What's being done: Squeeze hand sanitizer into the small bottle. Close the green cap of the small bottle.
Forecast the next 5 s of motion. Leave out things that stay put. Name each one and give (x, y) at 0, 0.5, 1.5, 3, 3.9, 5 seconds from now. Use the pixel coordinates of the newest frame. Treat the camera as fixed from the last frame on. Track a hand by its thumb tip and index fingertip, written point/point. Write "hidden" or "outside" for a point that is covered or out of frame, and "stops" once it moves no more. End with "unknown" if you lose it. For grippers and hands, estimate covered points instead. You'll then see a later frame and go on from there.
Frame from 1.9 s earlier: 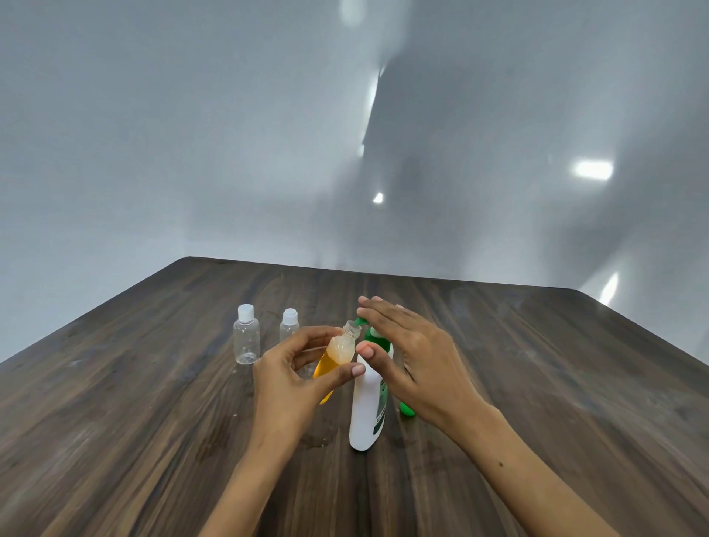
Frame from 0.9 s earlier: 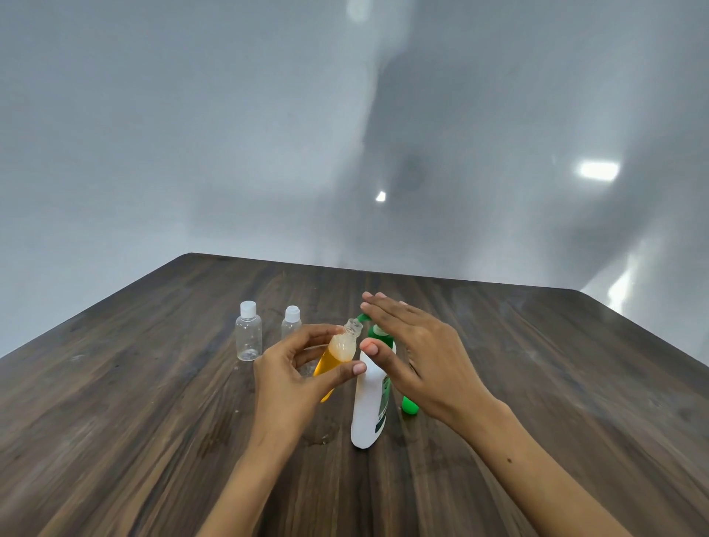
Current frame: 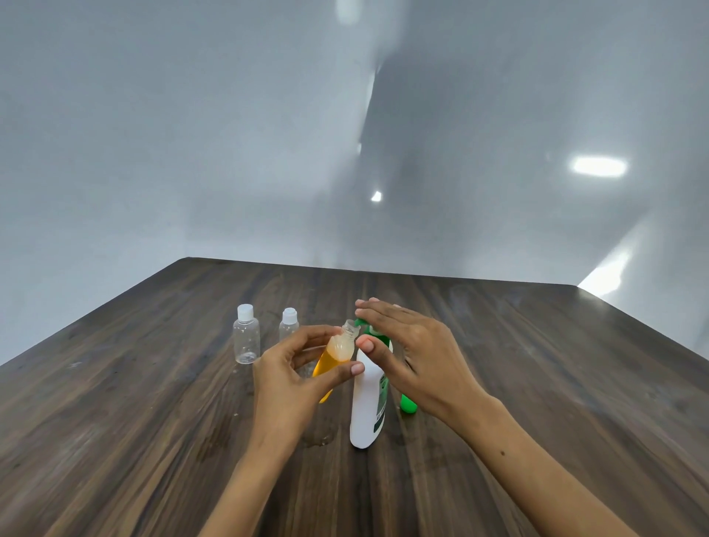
small bottle of amber liquid: (335, 359) (333, 361) (332, 361) (319, 456) stops
green bottle cap: (408, 405) (408, 405) (408, 405) (414, 415) (328, 388) (319, 423)
left hand: (363, 367)/(342, 332) (362, 368)/(343, 334) (360, 368)/(340, 333) (351, 475)/(318, 426) (358, 477)/(320, 436) (356, 476)/(321, 437)
right hand: (359, 331)/(352, 308) (358, 325)/(353, 300) (359, 331)/(352, 305) (419, 415)/(408, 396) (333, 400)/(330, 364) (329, 424)/(310, 400)

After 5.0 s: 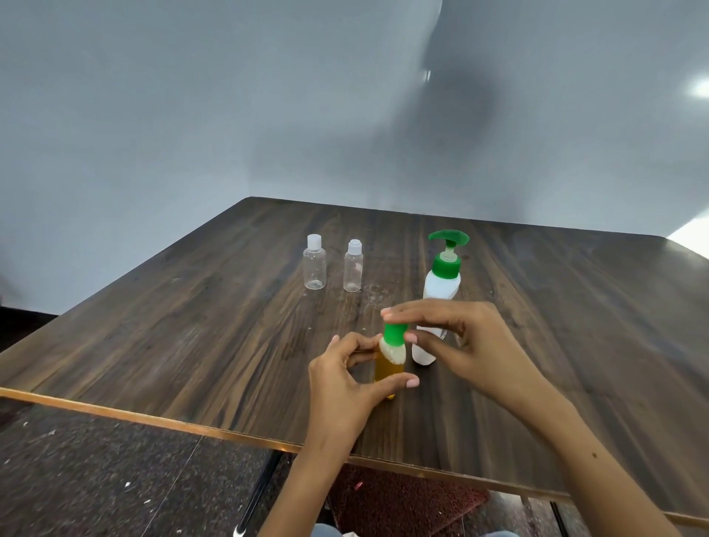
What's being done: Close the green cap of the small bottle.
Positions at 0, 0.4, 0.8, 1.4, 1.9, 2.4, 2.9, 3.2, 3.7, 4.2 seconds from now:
small bottle of amber liquid: (390, 365) (389, 367) (391, 368) (401, 369) (399, 370) (402, 372) (386, 324) (399, 288) (402, 279) (400, 280)
green bottle cap: (394, 331) (394, 335) (396, 335) (404, 334) (403, 332) (405, 338) (389, 292) (403, 260) (405, 251) (404, 253)
left hand: (426, 379)/(391, 347) (425, 379)/(389, 348) (426, 382)/(388, 351) (413, 361)/(402, 334) (410, 359)/(402, 338) (414, 361)/(406, 338) (392, 317)/(378, 294) (403, 283)/(390, 267) (404, 276)/(392, 256) (374, 269)/(360, 250)
right hand: (403, 334)/(387, 312) (401, 336)/(385, 318) (397, 337)/(379, 315) (400, 335)/(386, 313) (391, 341)/(388, 313) (399, 339)/(385, 316) (437, 329)/(433, 304) (443, 330)/(438, 311) (450, 335)/(446, 319) (438, 345)/(433, 322)

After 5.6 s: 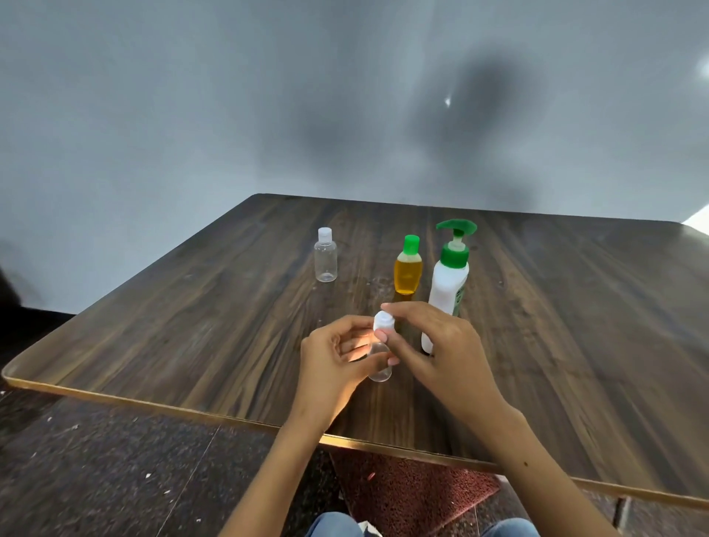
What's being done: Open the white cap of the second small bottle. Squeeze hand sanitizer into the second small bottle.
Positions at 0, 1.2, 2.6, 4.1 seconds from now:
small clear bottle: (380, 355) (381, 353) (383, 352) (394, 337)
white bottle cap: (383, 322) (384, 319) (388, 321) (516, 343)
right hand: (382, 329)/(382, 307) (371, 325)/(368, 307) (391, 326)/(369, 323) (504, 328)/(520, 315)

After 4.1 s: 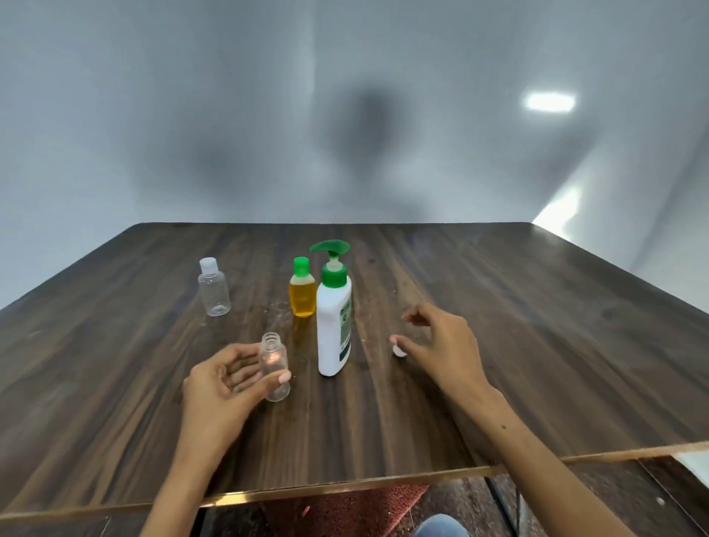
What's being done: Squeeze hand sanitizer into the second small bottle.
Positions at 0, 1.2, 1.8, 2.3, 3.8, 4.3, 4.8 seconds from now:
small clear bottle: (274, 369) (296, 279) stops
white bottle cap: (399, 350) (381, 344) stops
left hand: (289, 380)/(274, 348) (314, 285)/(291, 260) stops
right hand: (391, 336)/(403, 322) (310, 259)/(314, 230) (307, 258)/(313, 239) (306, 257)/(313, 238) (302, 263)/(311, 239) (305, 267)/(310, 242) (303, 264)/(311, 236)

